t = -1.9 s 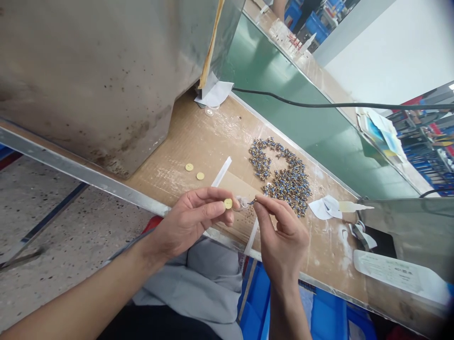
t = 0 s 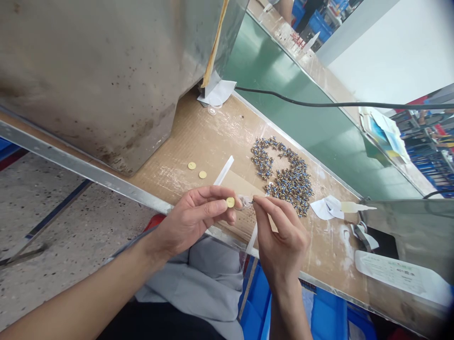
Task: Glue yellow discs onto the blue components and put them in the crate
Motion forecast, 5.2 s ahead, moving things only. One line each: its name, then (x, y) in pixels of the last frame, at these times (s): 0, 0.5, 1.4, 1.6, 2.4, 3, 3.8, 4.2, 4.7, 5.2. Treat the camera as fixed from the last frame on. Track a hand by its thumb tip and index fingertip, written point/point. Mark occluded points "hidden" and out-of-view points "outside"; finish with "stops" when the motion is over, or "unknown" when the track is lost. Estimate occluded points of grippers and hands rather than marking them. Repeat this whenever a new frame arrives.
yellow disc: (230, 202) (230, 202) (232, 202) (233, 206) (263, 241) (270, 248) (270, 249) (271, 251) (270, 252) (265, 248)
small blue component: (251, 202) (255, 202) (259, 204) (264, 207) (271, 244) (274, 248) stops
left hand: (230, 205)/(236, 198) (231, 205)/(237, 198) (230, 205)/(236, 196) (233, 209)/(236, 201) (266, 248)/(265, 234) (272, 254)/(274, 241) (274, 254)/(277, 242) (276, 256)/(278, 244) (275, 257)/(277, 249) (273, 256)/(269, 250)
right hand: (261, 205)/(253, 200) (265, 206)/(259, 201) (266, 208)/(261, 205) (270, 212)/(267, 207) (277, 246)/(281, 246) (279, 250)/(285, 251) (283, 251)/(287, 253) (281, 250)/(283, 252) (280, 254)/(283, 255) (280, 259)/(281, 254)

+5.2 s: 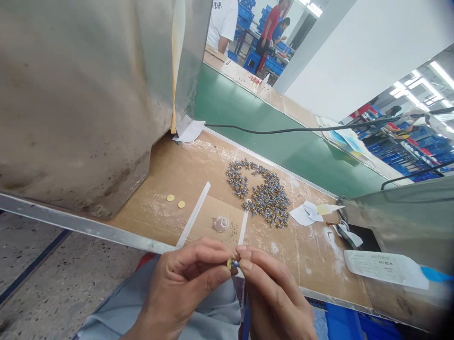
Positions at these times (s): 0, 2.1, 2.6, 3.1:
yellow disc: (230, 264) (231, 253) (227, 252) (225, 252)
small blue component: (236, 264) (232, 259) (228, 258) (225, 262)
left hand: (235, 270)/(231, 265) (228, 260)/(232, 260) (219, 257)/(215, 240) (222, 256)/(216, 239)

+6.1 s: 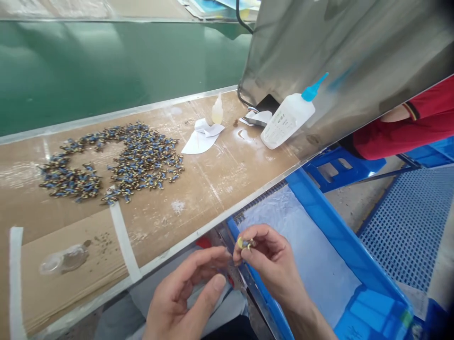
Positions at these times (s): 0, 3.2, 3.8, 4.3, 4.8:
right hand: (245, 252)/(246, 243) (159, 190)/(157, 191) (177, 190)/(168, 184) (171, 193)/(169, 190) (175, 186)/(176, 184)

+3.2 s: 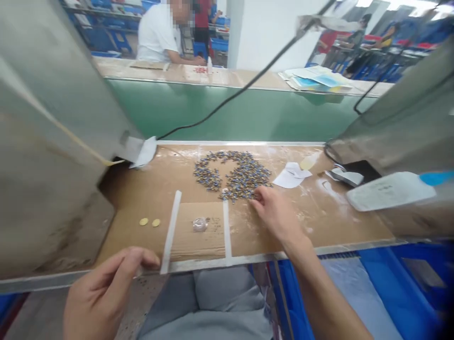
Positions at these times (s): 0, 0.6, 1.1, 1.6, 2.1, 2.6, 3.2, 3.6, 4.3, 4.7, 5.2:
yellow disc: (144, 222) hidden hidden hidden (204, 254) (203, 258) (197, 266) (167, 239) (162, 241) stops
small blue component: hidden hidden (265, 202) (268, 200) (271, 209) (211, 261) (233, 234) (213, 228) (192, 223) stops
right hand: (256, 200)/(253, 201) (268, 206)/(259, 198) (267, 207)/(261, 203) (272, 203)/(268, 201) (269, 208)/(272, 203) (211, 259)/(214, 255) (232, 235)/(235, 230) (218, 230)/(215, 227) (200, 221)/(192, 221) stops

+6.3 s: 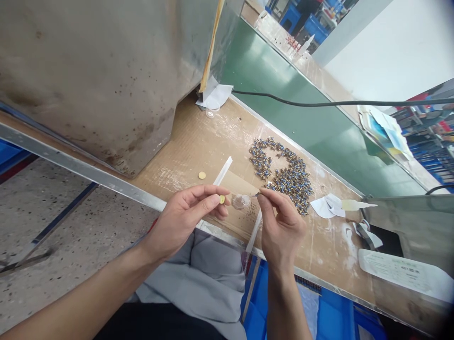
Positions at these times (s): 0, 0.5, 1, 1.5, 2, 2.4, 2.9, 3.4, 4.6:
yellow disc: (222, 199) (222, 199) (222, 199) (224, 206) (249, 235) (250, 236) (225, 205) (226, 210) (253, 237)
small blue component: (256, 195) (253, 195) (252, 195) (272, 203) (264, 239) (266, 236) (249, 193) (267, 196) (261, 237)
left hand: (223, 196)/(228, 195) (224, 195)/(229, 195) (223, 196)/(229, 195) (227, 203)/(231, 200) (252, 229)/(254, 228) (252, 228)/(253, 230) (225, 201)/(228, 203) (230, 203)/(230, 207) (259, 227)/(257, 235)
right hand: (263, 197)/(259, 193) (259, 197)/(255, 193) (259, 198)/(255, 194) (276, 207)/(279, 200) (268, 240)/(271, 237) (273, 236)/(272, 233) (258, 194)/(249, 192) (273, 200)/(270, 195) (268, 237)/(268, 235)

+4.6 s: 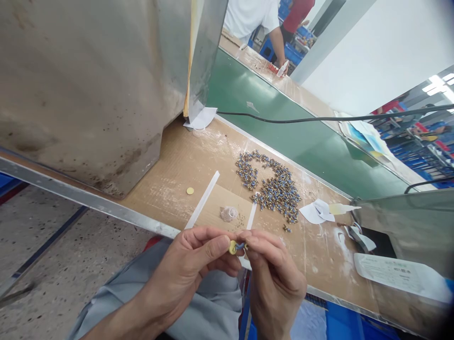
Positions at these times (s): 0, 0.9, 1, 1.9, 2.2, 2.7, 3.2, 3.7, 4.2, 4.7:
yellow disc: (233, 247) (232, 250) (232, 251) (235, 250) (229, 239) (212, 224) (213, 226) (244, 249) (249, 257) (251, 259)
small blue component: (241, 247) (239, 250) (238, 250) (241, 250) (276, 243) (320, 211) (321, 210) (274, 255) (256, 257) (256, 259)
left hand: (236, 238)/(239, 245) (240, 240)/(237, 252) (239, 240)/(236, 250) (243, 240)/(239, 250) (235, 233)/(228, 238) (212, 221)/(206, 222) (213, 222)/(208, 225) (248, 241)/(247, 251) (253, 247)/(252, 255) (257, 249)/(253, 258)
right hand: (249, 247)/(246, 245) (253, 252)/(245, 250) (253, 253)/(245, 249) (252, 251)/(248, 248) (285, 244)/(285, 242) (324, 214)/(316, 210) (321, 203)/(322, 210) (288, 260)/(285, 259) (265, 260)/(263, 259) (266, 261)/(262, 262)

